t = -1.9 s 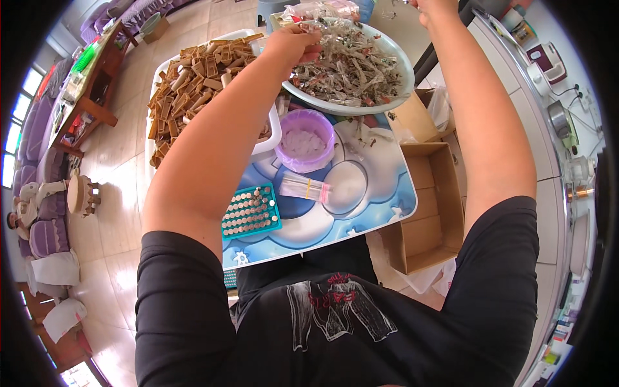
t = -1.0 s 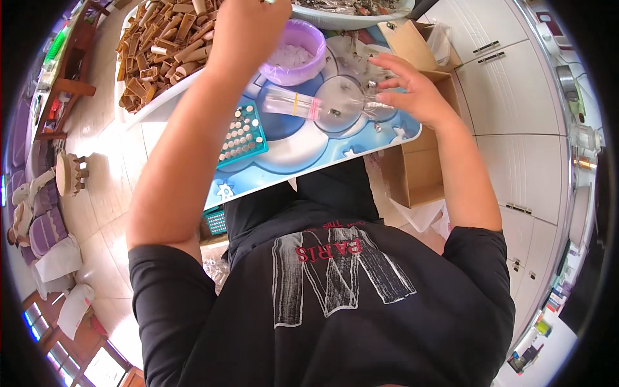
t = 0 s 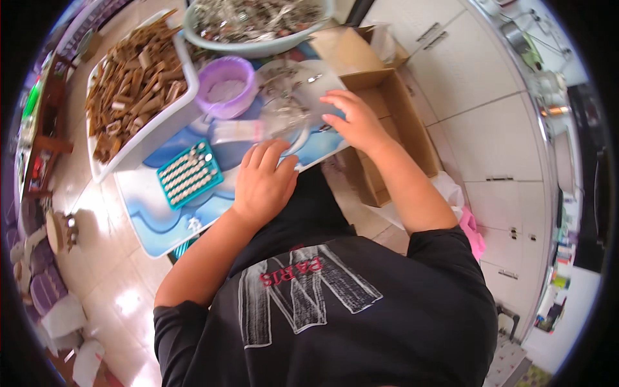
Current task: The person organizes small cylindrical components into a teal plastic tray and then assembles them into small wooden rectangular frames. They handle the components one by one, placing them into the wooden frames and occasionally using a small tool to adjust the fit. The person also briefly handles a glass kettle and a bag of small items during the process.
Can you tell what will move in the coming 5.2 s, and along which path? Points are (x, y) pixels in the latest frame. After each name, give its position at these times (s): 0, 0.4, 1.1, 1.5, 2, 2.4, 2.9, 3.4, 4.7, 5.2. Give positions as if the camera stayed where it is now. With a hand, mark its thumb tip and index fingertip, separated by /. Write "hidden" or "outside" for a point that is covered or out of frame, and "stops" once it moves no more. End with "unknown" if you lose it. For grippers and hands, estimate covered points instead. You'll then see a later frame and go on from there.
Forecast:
clear water bottle with white lid: (548, 89) (548, 89) (548, 89) (551, 82) (551, 78) (555, 83) (462, 44) (339, 187) (383, 317) (387, 320)
left hand: (296, 175)/(298, 158) (299, 175)/(306, 137) (283, 176)/(298, 155) (284, 185)/(295, 163) (283, 179)/(295, 160) (285, 177)/(297, 157) (310, 172)/(310, 133) (338, 195)/(331, 142) (365, 307)/(335, 284) (370, 320)/(357, 292)
right hand: (328, 117)/(324, 100) (443, 87)/(456, 81) (529, 86)/(547, 99) (522, 82)/(539, 92) (528, 83)/(545, 95) (546, 79)/(559, 101) (474, 84)/(480, 71) (343, 236)/(336, 175) (359, 159)/(368, 146) (364, 150)/(369, 142)

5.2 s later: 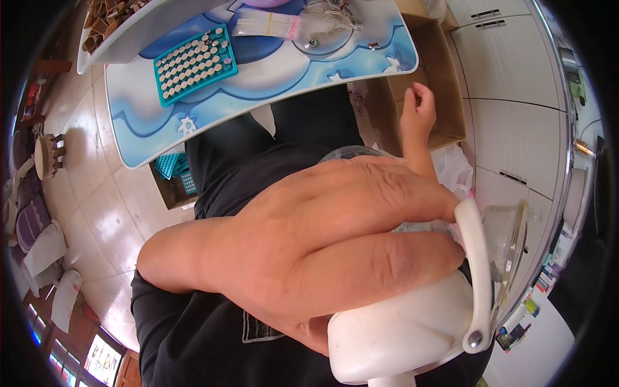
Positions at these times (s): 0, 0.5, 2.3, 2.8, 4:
clear water bottle with white lid: (404, 285) (368, 291) (320, 226) (330, 214) (318, 204)
left hand: (452, 294)/(453, 248) (376, 296)/(376, 227) (96, 18)/(89, 9) unknown
right hand: (400, 88)/(406, 82) (371, 119)/(363, 105) (308, 130)/(253, 107) (288, 134)/(250, 103) (293, 105)/(241, 96)

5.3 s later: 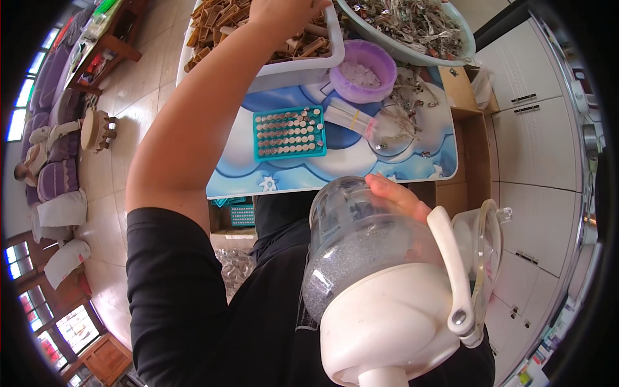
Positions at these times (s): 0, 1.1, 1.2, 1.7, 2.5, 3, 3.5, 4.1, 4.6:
clear water bottle with white lid: hidden (378, 282) (378, 280) (376, 280) (385, 271) (389, 268) (395, 262) (391, 270) (386, 280)
few brown rectangular shells: hidden (217, 117) (223, 137) (222, 143) stops
handful of brown rectangular shells: hidden hidden hidden hidden hidden hidden hidden outside (253, 37)
left hand: outside (233, 103)/(227, 110) (237, 129)/(231, 129) (204, 43)/(200, 38) outside outside outside outside outside

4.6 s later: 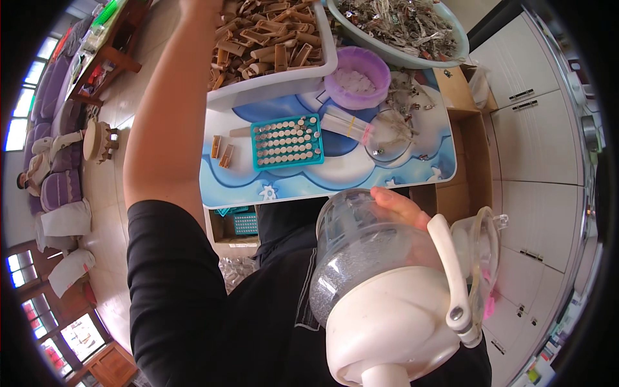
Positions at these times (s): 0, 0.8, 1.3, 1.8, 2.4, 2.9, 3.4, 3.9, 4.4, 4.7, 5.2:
clear water bottle with white lid: (385, 283) (375, 293) (371, 297) (398, 272) (414, 236) (428, 251) (458, 277) hidden hidden hidden hidden
handful of brown rectangular shells: (249, 49) (215, 134) stops
left hand: outside (181, 117)/(193, 106) (296, 297)/(305, 196) (364, 301)/(389, 225) (395, 269)/(393, 214) (402, 274)/(418, 213) (353, 222)/(356, 208) (324, 199)/(330, 192) (304, 182)/(315, 177) (306, 183)/(317, 178) (307, 184)/(321, 184)
right hand: (391, 225)/(361, 202) (380, 235)/(345, 213) (382, 241)/(347, 216) (456, 308)/(449, 192) (419, 249)/(455, 210) (493, 246)/(491, 229) (481, 269)/(478, 269) (404, 268)/(403, 264) (402, 263)/(404, 262) (409, 261)/(413, 261) (477, 236)/(475, 236)

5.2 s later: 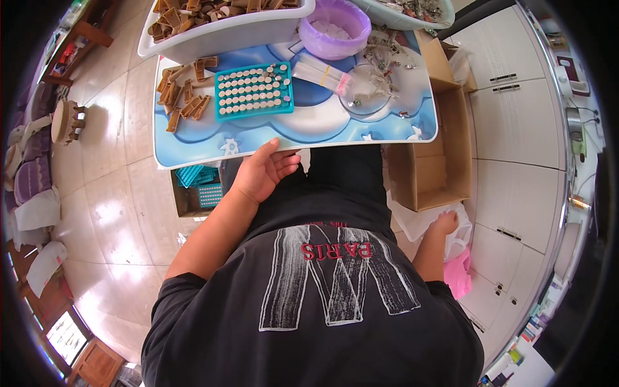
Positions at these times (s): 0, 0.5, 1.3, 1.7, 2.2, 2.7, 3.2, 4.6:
small wired light component: hidden hidden hidden hidden hidden (416, 96) (398, 101) (349, 123)
left hand: (274, 140)/(289, 142) (273, 143)/(289, 146) (306, 187)/(314, 170) (289, 153)/(297, 143) (397, 100)/(389, 76) (386, 96)/(390, 82) (375, 92)/(387, 75) (303, 141)/(317, 121)
right hand: (453, 209)/(452, 209) (428, 124)/(436, 115) (434, 80)/(443, 66) (440, 66)/(451, 53) (433, 81)/(450, 74) (416, 112)/(423, 91) (406, 105)/(408, 98) (345, 125)/(341, 101)

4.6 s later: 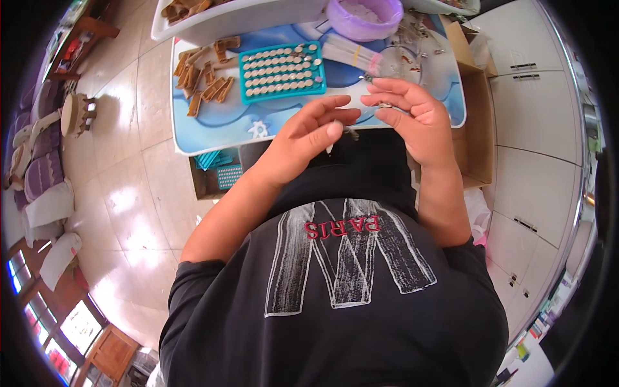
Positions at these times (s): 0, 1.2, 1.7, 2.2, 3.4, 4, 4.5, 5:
bundle of small zip bags: (352, 53) (352, 53) (352, 53) (357, 67) hidden hidden hidden hidden
small wired light component: (385, 105) (329, 114) (355, 90) (361, 131) (335, 130) (323, 110) (307, 103) (308, 102)
brown rectangular shell: hidden hidden hidden hidden hidden (252, 80) (305, 114) (309, 111)
left hand: (340, 123)/(351, 102) (331, 133)/(326, 113) (254, 106)/(249, 90) (313, 68)/(310, 57) (201, 62)/(192, 69) (250, 82)/(251, 72) (296, 106)/(303, 90) (293, 103)/(306, 90)
right hand: (381, 108)/(376, 83) (342, 109)/(344, 104) (361, 84)/(361, 84) (363, 110)/(369, 109) (334, 117)/(336, 118) (320, 104)/(321, 105) (314, 102)/(316, 97) (316, 97)/(317, 92)

